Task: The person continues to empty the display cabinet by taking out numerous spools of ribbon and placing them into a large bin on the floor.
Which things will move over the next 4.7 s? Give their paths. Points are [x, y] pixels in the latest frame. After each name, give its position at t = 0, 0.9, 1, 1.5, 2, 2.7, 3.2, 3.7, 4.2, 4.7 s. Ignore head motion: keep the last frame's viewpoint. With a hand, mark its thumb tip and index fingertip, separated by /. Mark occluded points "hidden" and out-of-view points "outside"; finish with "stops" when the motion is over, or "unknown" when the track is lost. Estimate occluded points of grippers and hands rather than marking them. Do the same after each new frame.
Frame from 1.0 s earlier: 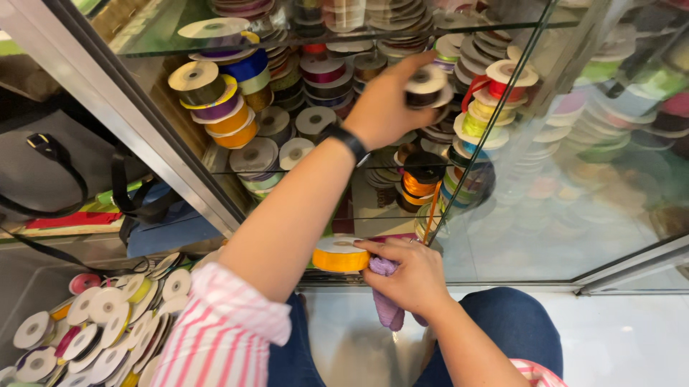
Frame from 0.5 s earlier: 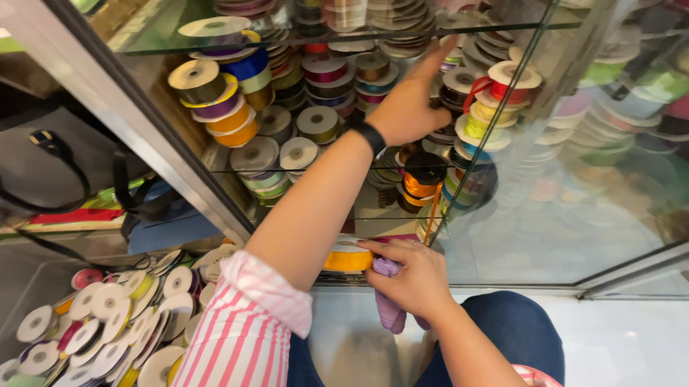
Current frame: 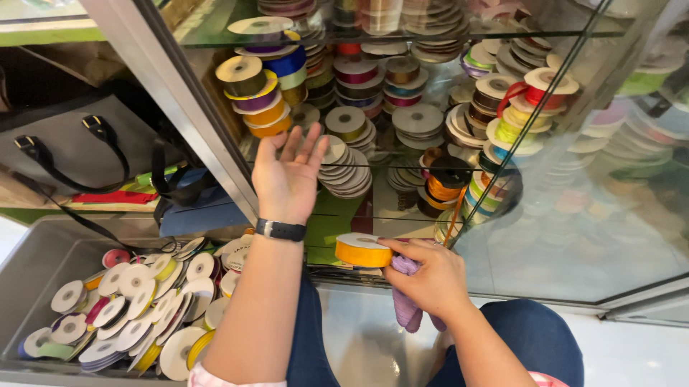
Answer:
wide orange ribbon spool: [363, 250] [362, 251] [361, 252] [358, 252] [361, 251] [283, 130] [240, 146] stops
stack of olive, purple and orange ribbon spools: [255, 96] [253, 87] [257, 87] [298, 90] [367, 91] [365, 95] [368, 84] [366, 84] [286, 80] [252, 77]
purple cloth: [408, 296] [408, 296] [409, 296] [407, 295] [409, 294] [419, 280] [410, 286] [413, 291] stops
left hand: [286, 137]/[285, 134] [282, 96]/[224, 99] [286, 97]/[226, 100] [332, 116]/[270, 82] [402, 120]/[326, 80] [304, 143]/[315, 128] [400, 118]/[331, 38] [381, 114]/[347, 55] [310, 103]/[255, 52] [282, 96]/[210, 60]
right hand: [384, 268]/[379, 240] [391, 268]/[381, 242] [391, 269]/[381, 243] [391, 269]/[379, 243] [393, 268]/[382, 241] [419, 242]/[423, 219] [406, 252]/[403, 235] [402, 256]/[399, 243] stops

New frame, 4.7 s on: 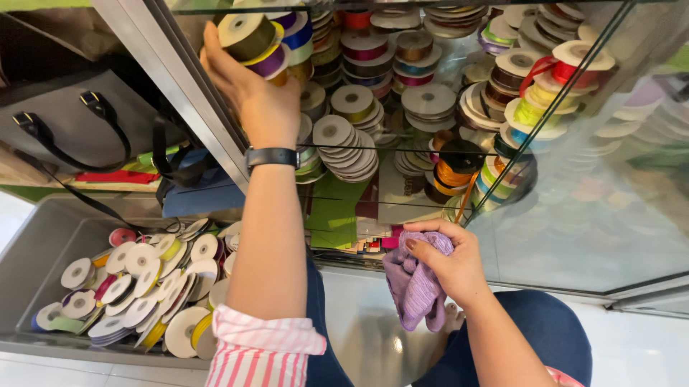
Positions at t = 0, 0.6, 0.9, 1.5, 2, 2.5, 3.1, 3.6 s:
stack of olive, purple and orange ribbon spools: [256, 46] [268, 46] [248, 42] [245, 73] stops
left hand: [289, 71]/[212, 28] [294, 65]/[310, 25] [278, 61]/[271, 20] [310, 113]/[293, 59] [331, 157]/[309, 119] [296, 110]/[310, 63] [368, 103]/[345, 60] [398, 111]/[383, 59]

